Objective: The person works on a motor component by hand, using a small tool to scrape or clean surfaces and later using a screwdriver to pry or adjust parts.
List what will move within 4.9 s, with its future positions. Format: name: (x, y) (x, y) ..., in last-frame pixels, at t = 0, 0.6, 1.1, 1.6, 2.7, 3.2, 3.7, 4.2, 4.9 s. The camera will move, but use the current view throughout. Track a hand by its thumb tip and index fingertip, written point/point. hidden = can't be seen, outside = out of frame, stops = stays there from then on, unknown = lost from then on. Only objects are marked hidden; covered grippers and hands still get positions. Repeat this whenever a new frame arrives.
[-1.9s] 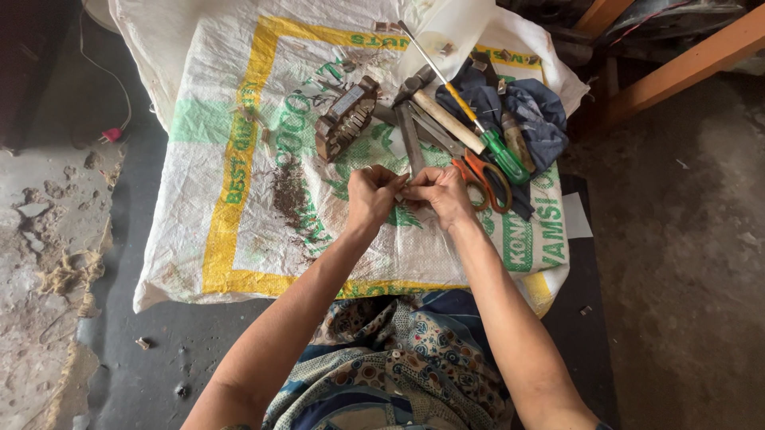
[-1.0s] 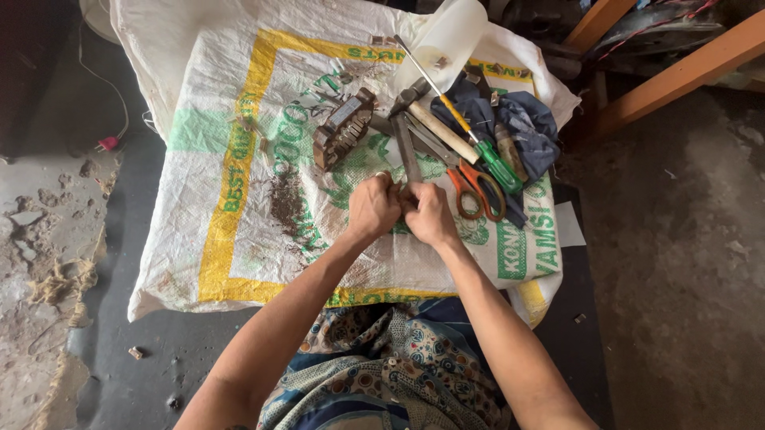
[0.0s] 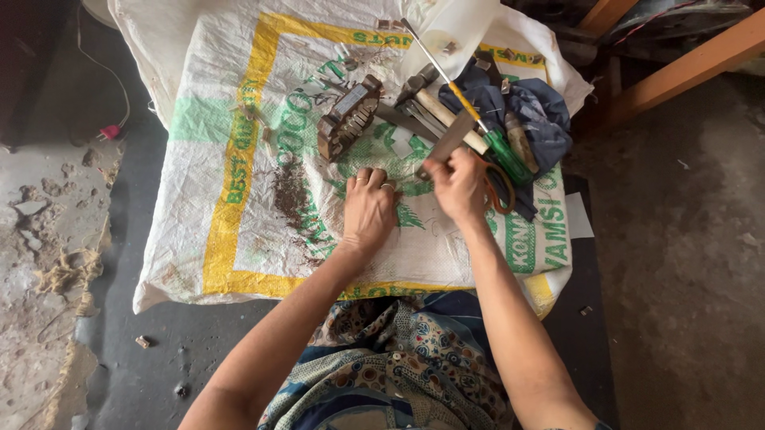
flat metal file: (446, 145) (447, 146) (446, 151) (431, 135) (423, 129) (423, 128) (437, 127) (441, 161) (414, 191)
left hand: (394, 190)/(388, 192) (387, 201)/(400, 190) (404, 205)/(407, 188) (402, 207)/(401, 202) (402, 207)/(398, 201) (400, 207)/(399, 204) (409, 201)/(410, 184) (401, 205)/(399, 140) (415, 215)/(386, 145)
right hand: (425, 160)/(433, 160) (416, 171)/(422, 164) (416, 176)/(424, 171) (406, 177)/(422, 168) (406, 167)/(416, 158) (404, 163)/(414, 153) (414, 159)/(416, 153) (413, 179)/(412, 174) (423, 180)/(409, 181)

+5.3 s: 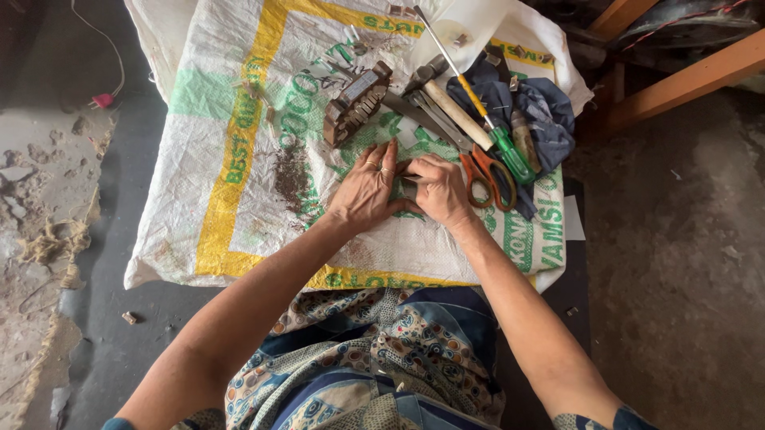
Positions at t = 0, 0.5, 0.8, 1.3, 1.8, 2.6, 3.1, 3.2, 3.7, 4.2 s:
flat metal file: (410, 182) (420, 200) (417, 190) (436, 121) (429, 118) (437, 159) (449, 132) (451, 131) (443, 130) (443, 130)
left hand: (415, 212)/(387, 137) (411, 211)/(399, 146) (409, 213)/(399, 143) (415, 210)/(403, 180) (414, 218)/(398, 188) (389, 193)/(397, 127) (383, 189)/(395, 127) (382, 188)/(388, 120) (392, 170)/(399, 149) (401, 162)/(400, 154)
right hand: (413, 175)/(404, 170) (401, 189)/(409, 183) (411, 172)/(415, 177) (412, 158)/(419, 155) (412, 153)/(417, 152) (418, 174)/(410, 169) (424, 165)/(424, 161) (434, 160)/(450, 152) (408, 162)/(403, 157) (412, 161)/(410, 149)

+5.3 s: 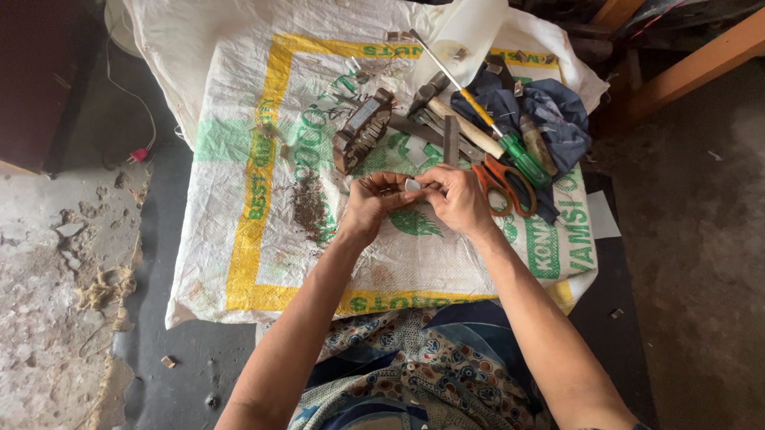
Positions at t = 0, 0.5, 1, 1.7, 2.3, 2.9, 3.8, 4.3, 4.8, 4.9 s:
small white insulation piece: (412, 186) (405, 188) (373, 177) hidden hidden hidden hidden hidden hidden hidden
left hand: (410, 193)/(408, 182) (400, 183)/(401, 180) (373, 178)/(373, 168) (364, 168)/(342, 115) (365, 160)/(352, 139) (365, 155)/(353, 149) (364, 160)/(350, 140) (360, 162)/(353, 150) stops
right hand: (423, 187)/(418, 180) (403, 196)/(402, 185) (381, 177)/(381, 173) (376, 149)/(376, 150) (381, 149)/(375, 147) (378, 149)/(372, 149) (365, 147)/(366, 147) (377, 149)/(377, 154) (376, 143)/(375, 144) (374, 143)/(376, 144)

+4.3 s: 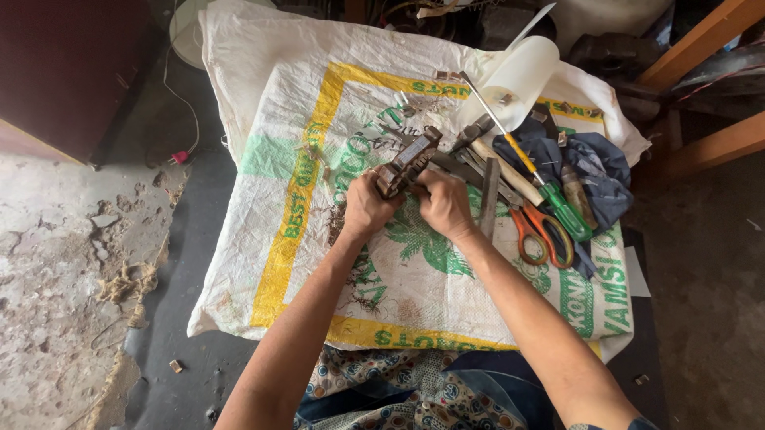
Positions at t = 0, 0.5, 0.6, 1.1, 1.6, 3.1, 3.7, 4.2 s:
long green-handled screwdriver: (525, 159) (525, 159) (525, 159) (525, 159) (525, 159) (546, 179) (536, 256) (522, 255)
right hand: (419, 182)/(418, 188) (419, 177)/(418, 178) (417, 177)/(420, 178) (414, 178)/(431, 179) (410, 174)/(425, 175) (509, 142)/(501, 130) (491, 232)/(475, 209) (485, 229)/(473, 210)

